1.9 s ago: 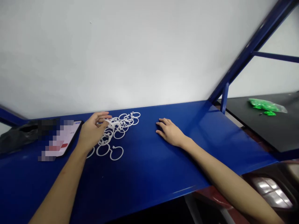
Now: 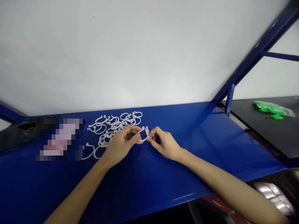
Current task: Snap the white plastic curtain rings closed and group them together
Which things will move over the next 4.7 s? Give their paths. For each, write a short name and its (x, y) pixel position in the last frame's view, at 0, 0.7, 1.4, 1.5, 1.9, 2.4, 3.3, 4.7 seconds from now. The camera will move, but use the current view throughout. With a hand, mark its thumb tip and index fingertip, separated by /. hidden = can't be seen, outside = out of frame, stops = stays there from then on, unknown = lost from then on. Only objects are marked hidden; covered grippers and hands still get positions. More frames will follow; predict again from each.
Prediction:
white plastic curtain ring: (143, 135) (149, 136) (157, 132) (167, 127) (170, 127) (173, 125) stops
white plastic curtain ring: hidden hidden hidden hidden hidden (125, 129) (134, 157) (163, 127)
left hand: (140, 133)/(141, 130) (143, 134)/(144, 135) (143, 137)/(144, 137) (138, 134)/(139, 132) (132, 130)/(132, 129) (121, 122)/(122, 121) (127, 123)/(127, 122) (137, 140)/(142, 137)
right hand: (149, 141)/(150, 138) (152, 135)/(150, 132) (159, 128)/(157, 128) (167, 123)/(166, 123) (160, 129)/(158, 124) (153, 138)/(149, 134) (151, 139)/(149, 136) (164, 124)/(163, 124)

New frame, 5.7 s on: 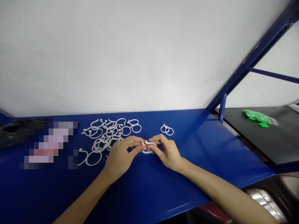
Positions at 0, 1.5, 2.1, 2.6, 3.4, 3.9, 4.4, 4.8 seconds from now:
white plastic curtain ring: (148, 147) (164, 129) (169, 128) (174, 128) stops
white plastic curtain ring: (134, 123) (134, 123) (134, 123) (152, 134) (147, 141) (149, 146) (163, 132) (171, 129)
white plastic curtain ring: (136, 129) (136, 129) (136, 129) (136, 129) (136, 129) (136, 129) (136, 129) (139, 139)
left hand: (145, 144)/(145, 142) (145, 145)/(145, 146) (140, 142)/(132, 142) (138, 142)/(133, 139) (145, 137)/(145, 135) (144, 142)/(145, 147) (140, 142)/(138, 137) (140, 143)/(139, 145)
right hand: (148, 148)/(147, 142) (158, 133)/(158, 124) (160, 130)/(158, 123) (152, 139)/(153, 140) (149, 140)/(148, 138) (152, 145)/(148, 147) (164, 128)/(162, 127) (173, 124)/(174, 123)

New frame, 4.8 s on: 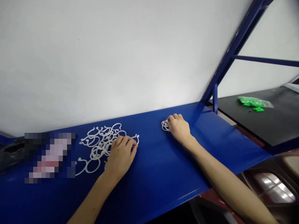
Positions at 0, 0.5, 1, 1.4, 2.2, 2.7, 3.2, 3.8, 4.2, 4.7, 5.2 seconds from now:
white plastic curtain ring: (134, 141) (140, 140) (143, 144) (143, 145) (167, 120) (163, 122) (163, 122) (163, 122) hidden hidden hidden
white plastic curtain ring: (120, 134) (120, 134) (120, 134) (120, 134) (121, 135) (136, 135) (143, 142) (144, 149) (144, 141) (160, 127) (159, 128)
white plastic curtain ring: hidden (116, 126) (116, 126) (116, 126) (116, 126) (116, 126) (116, 126) (116, 126) (116, 126) (118, 129) (133, 137)
left hand: (136, 144)/(135, 146) (145, 146)/(145, 148) (139, 142)/(143, 144) (138, 144)/(141, 149) (126, 140)/(125, 138) (136, 141)/(138, 140) (139, 140)/(137, 138) (137, 145)/(139, 138) (137, 140)/(136, 132) (127, 138)/(123, 129) (136, 140)/(139, 138)
right hand: (167, 121)/(168, 120) (145, 138)/(145, 141) (146, 140)/(145, 143) (147, 143)/(145, 148) (168, 117)/(167, 119) (165, 116)/(165, 116) (145, 137)/(145, 139) (145, 146)/(145, 150) (146, 137)/(146, 138) (162, 120)/(161, 120) (154, 126)/(152, 125)

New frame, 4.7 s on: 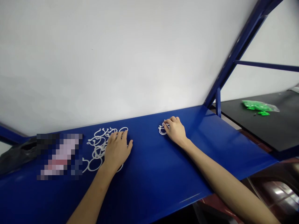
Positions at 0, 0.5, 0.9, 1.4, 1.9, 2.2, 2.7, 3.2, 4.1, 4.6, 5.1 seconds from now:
white plastic curtain ring: (123, 131) (137, 139) (145, 142) (146, 148) (145, 150) (155, 134) (164, 125) (164, 124) (164, 124) hidden hidden
white plastic curtain ring: hidden hidden hidden hidden hidden hidden hidden (131, 140) (146, 151) (168, 125) hidden
left hand: (131, 140)/(127, 131) (140, 142)/(143, 140) (142, 138)/(143, 136) (144, 147)/(147, 149) (144, 149)/(149, 147) (136, 140)/(133, 134) (128, 140)/(125, 140) (132, 139)/(134, 137) (142, 148)/(144, 152) (128, 140)/(126, 135) (129, 138)/(130, 134)
right hand: (165, 123)/(165, 124) (158, 129)/(156, 128) (148, 142)/(147, 139) (150, 147)/(147, 151) (150, 150)/(148, 153) (156, 131)/(157, 133) (163, 123)/(165, 125) (147, 144)/(145, 139) (149, 152)/(149, 156) (166, 123)/(164, 123) (161, 127)/(159, 124)

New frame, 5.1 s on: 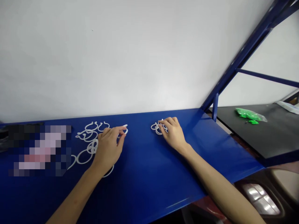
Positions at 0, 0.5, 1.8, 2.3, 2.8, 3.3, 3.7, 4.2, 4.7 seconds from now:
white plastic curtain ring: (122, 129) (142, 146) (165, 121) (167, 123) (167, 122) (168, 122) (168, 122) hidden hidden
white plastic curtain ring: hidden (126, 130) (127, 130) (130, 137) (139, 140) (141, 147) (140, 146) (161, 128) (170, 125)
left hand: (124, 134)/(125, 130) (140, 140)/(142, 141) (134, 138)/(131, 130) (132, 141)/(132, 143) (138, 140)/(138, 143) (140, 138)/(139, 136) (139, 141)/(140, 142) (132, 141)/(131, 135) (122, 140)/(121, 133)
right hand: (159, 126)/(157, 123) (144, 143)/(144, 141) (165, 120)/(163, 120) (170, 120)/(170, 121) (161, 123)/(160, 122) (144, 146)/(141, 138) (144, 145)/(141, 145) (159, 126)/(157, 126) (172, 121)/(172, 123)

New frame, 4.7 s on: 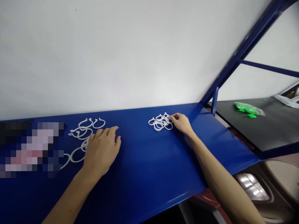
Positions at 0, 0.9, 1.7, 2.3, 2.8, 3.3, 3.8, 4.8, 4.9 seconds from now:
white plastic curtain ring: hidden (132, 143) (133, 140) (137, 147) (169, 118) hidden hidden hidden hidden
white plastic curtain ring: hidden hidden hidden hidden hidden hidden (117, 137) (138, 144) (146, 138)
left hand: (118, 137)/(118, 130) (127, 132)/(126, 134) (130, 134)/(125, 139) (137, 142)/(141, 140) (117, 138)/(122, 130) (118, 136)/(123, 132) (120, 137)/(121, 133) (136, 140)/(139, 140) (130, 138)/(134, 135)
right hand: (170, 116)/(170, 118) (135, 148)/(136, 138) (137, 142)/(141, 141) (141, 146)/(140, 150) (168, 116)/(165, 116) (170, 115)/(169, 114) (149, 131)/(146, 129) (143, 143)/(141, 144) (149, 133)/(147, 134)

